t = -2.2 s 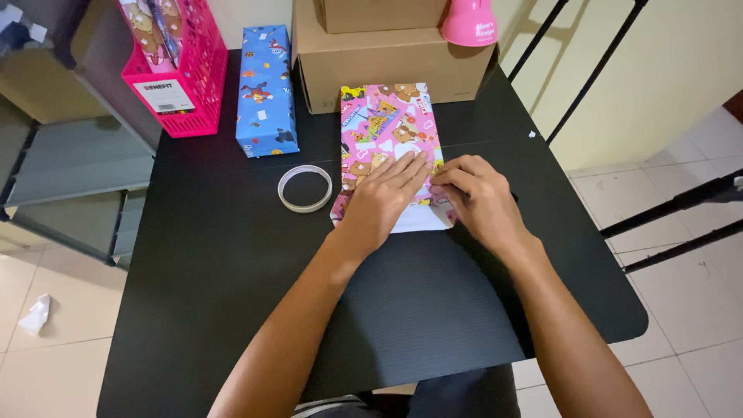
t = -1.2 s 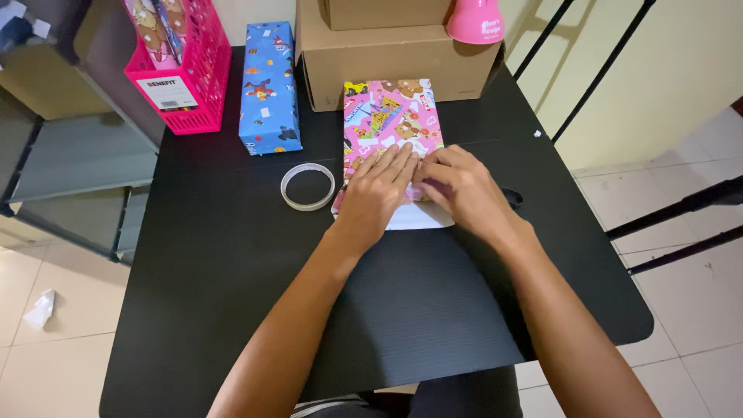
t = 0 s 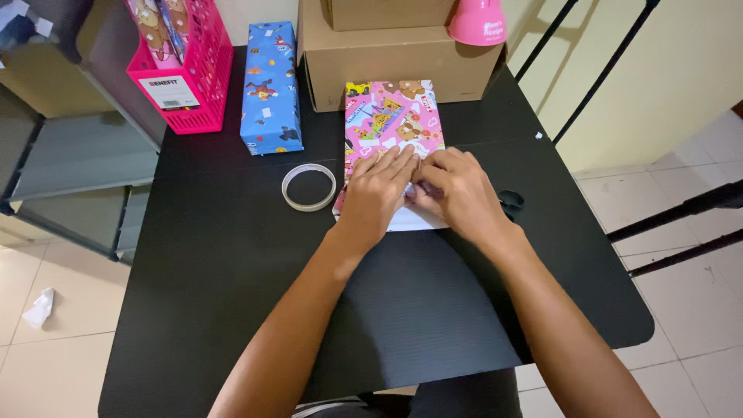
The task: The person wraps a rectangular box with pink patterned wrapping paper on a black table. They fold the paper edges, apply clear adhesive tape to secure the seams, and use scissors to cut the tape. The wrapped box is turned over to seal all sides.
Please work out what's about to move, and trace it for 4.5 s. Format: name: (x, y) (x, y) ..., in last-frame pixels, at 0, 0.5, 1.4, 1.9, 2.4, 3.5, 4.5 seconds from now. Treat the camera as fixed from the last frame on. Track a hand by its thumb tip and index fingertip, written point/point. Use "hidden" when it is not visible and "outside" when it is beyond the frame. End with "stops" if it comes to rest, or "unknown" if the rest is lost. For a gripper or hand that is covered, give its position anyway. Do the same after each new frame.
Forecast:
left hand: (405, 195)/(415, 155) (408, 200)/(415, 156) (399, 178)/(410, 130) (400, 179)/(408, 127) (394, 185)/(407, 129) (356, 186)/(355, 178) (349, 191)/(336, 179)
right hand: (412, 197)/(417, 183) (455, 193)/(458, 183) (407, 198)/(408, 179) (401, 198)/(403, 178) (398, 196)/(400, 177) (363, 201)/(370, 187) (383, 188)/(382, 177)

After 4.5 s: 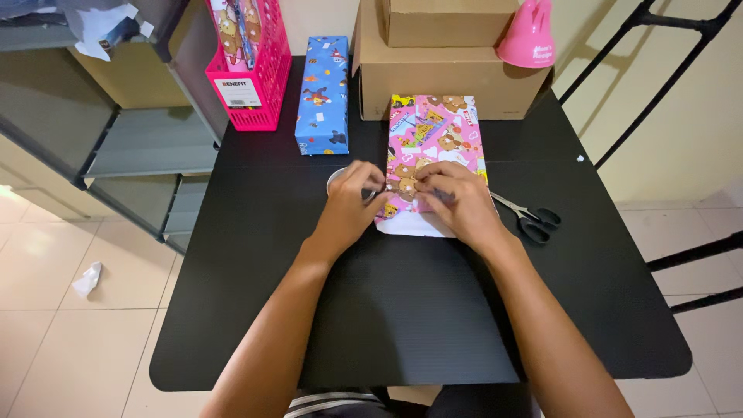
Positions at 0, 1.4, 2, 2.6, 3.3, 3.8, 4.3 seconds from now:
left hand: (390, 196)/(379, 184) (408, 192)/(405, 187) (407, 198)/(406, 190) (419, 198)/(422, 188) (417, 198)/(420, 185) (416, 199)/(417, 190) (416, 200)/(418, 191)
right hand: (423, 196)/(423, 186) (424, 198)/(422, 187) (425, 201)/(420, 188) (422, 202)/(435, 187) (426, 199)/(428, 189) (424, 200)/(426, 189) (442, 204)/(447, 193)

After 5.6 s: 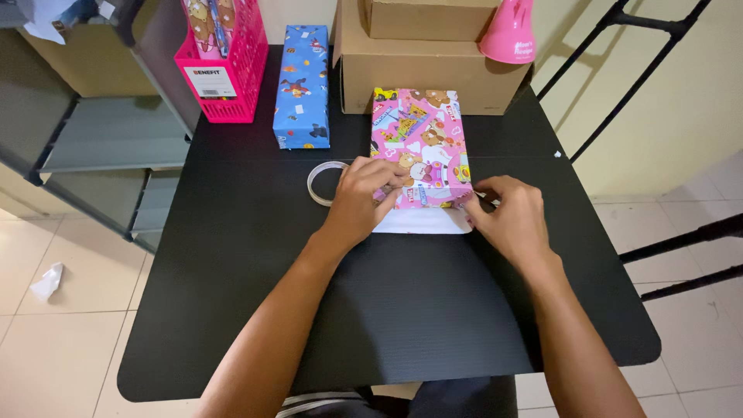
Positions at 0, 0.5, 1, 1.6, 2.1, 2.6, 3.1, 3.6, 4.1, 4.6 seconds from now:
box wrapped in pink patterned paper: (419, 149) (419, 148) (419, 148) (422, 145) (426, 139) (424, 137) (423, 135) (426, 137) stops
left hand: (398, 194)/(400, 187) (399, 194)/(401, 186) (401, 190)/(405, 179) (401, 199)/(403, 181) (408, 206)/(410, 166) (410, 208)/(405, 165) (403, 202)/(393, 157) (405, 209)/(394, 165) stops
right hand: (465, 196)/(479, 184) (472, 205)/(484, 206) (449, 204)/(471, 192) (496, 171)/(477, 176) (489, 182)/(484, 151) (429, 215)/(470, 150) (457, 213)/(453, 157) (447, 198)/(450, 169) (441, 195)/(453, 172) (433, 193)/(454, 167)

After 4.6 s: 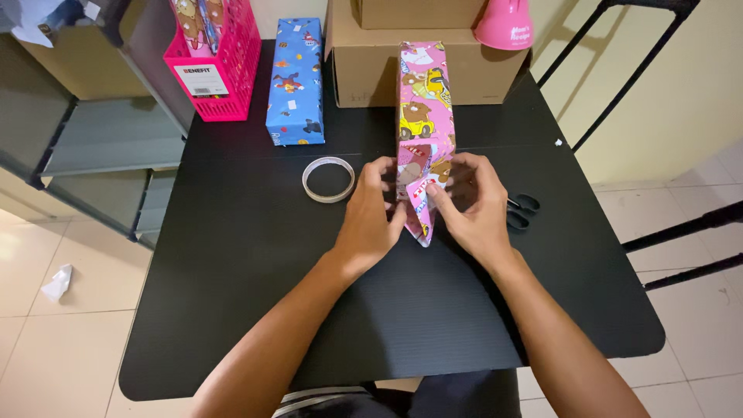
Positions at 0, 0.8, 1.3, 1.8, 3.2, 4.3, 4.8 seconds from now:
box wrapped in pink patterned paper: (426, 131) (437, 130) (440, 130) (441, 130) (444, 130) stops
left hand: (404, 201)/(393, 162) (408, 201)/(403, 193) (409, 207)/(427, 177) (419, 209)/(433, 173) (420, 210)/(424, 146) (420, 212)/(436, 156) (415, 211)/(439, 158)
right hand: (429, 186)/(450, 159) (426, 187)/(462, 156) (431, 183)/(469, 153) (431, 185)/(467, 154) (427, 188)/(480, 131) (455, 142)/(469, 130) (470, 127)/(480, 132)

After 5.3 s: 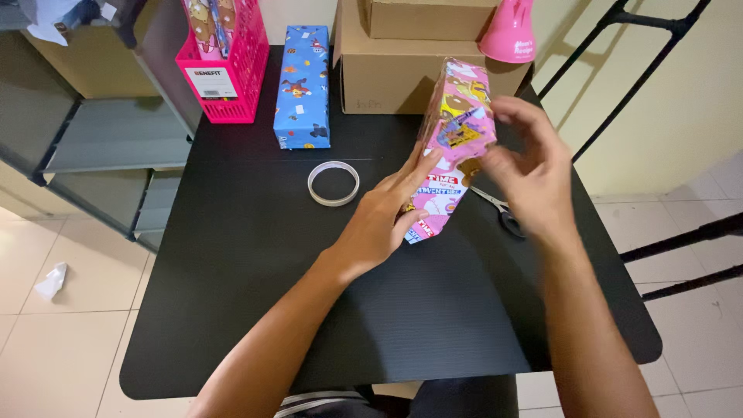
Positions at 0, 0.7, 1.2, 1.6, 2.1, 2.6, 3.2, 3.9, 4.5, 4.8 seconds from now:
box wrapped in pink patterned paper: (454, 142) (453, 142) (446, 141) (439, 141) (442, 141) (438, 139) (430, 135) (409, 132) (402, 130) (400, 129)
left hand: (426, 217)/(436, 153) (426, 217)/(435, 151) (421, 212)/(424, 142) (417, 206)/(416, 136) (425, 207)/(420, 136) (426, 202)/(417, 133) (419, 197)/(406, 125) (408, 186)/(383, 114) (405, 182)/(372, 112) (408, 179)/(363, 114)
right hand: (476, 148)/(494, 104) (472, 154)/(483, 115) (467, 135)/(481, 103) (432, 180)/(466, 132) (473, 133)/(475, 137) (456, 158)/(460, 161) (445, 178)/(447, 179) (431, 192)/(431, 182) (427, 194)/(431, 187) (421, 192)/(443, 199)

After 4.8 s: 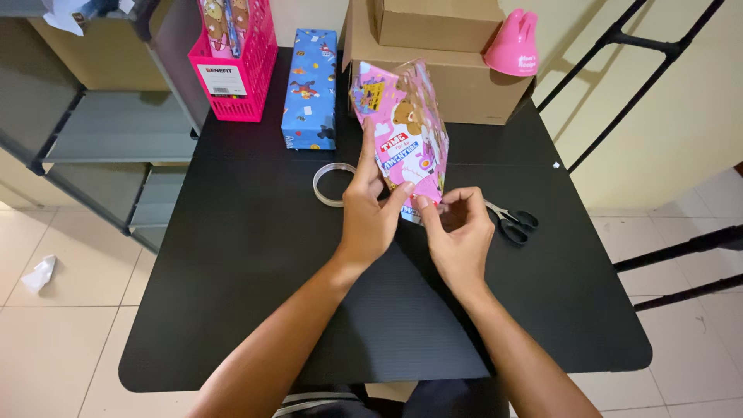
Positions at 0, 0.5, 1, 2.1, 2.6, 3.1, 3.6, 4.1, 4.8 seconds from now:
box wrapped in pink patterned paper: (404, 136) (401, 136) (397, 136) (395, 139) (392, 139) (391, 142) (406, 145) (417, 144) (399, 160)
left hand: (410, 184)/(369, 119) (409, 184)/(358, 127) (403, 180)/(350, 127) (400, 181)/(344, 137) (400, 180)/(341, 142) (396, 179)/(337, 146) (401, 178)/(349, 145) (375, 158)/(362, 133) (430, 196)/(407, 118)
right hand: (421, 198)/(442, 205) (419, 200)/(422, 213) (417, 204)/(416, 201) (420, 202)/(429, 201) (420, 201)/(428, 194) (408, 206)/(426, 183) (424, 194)/(436, 180) (444, 187)/(453, 178) (419, 200)/(434, 190)

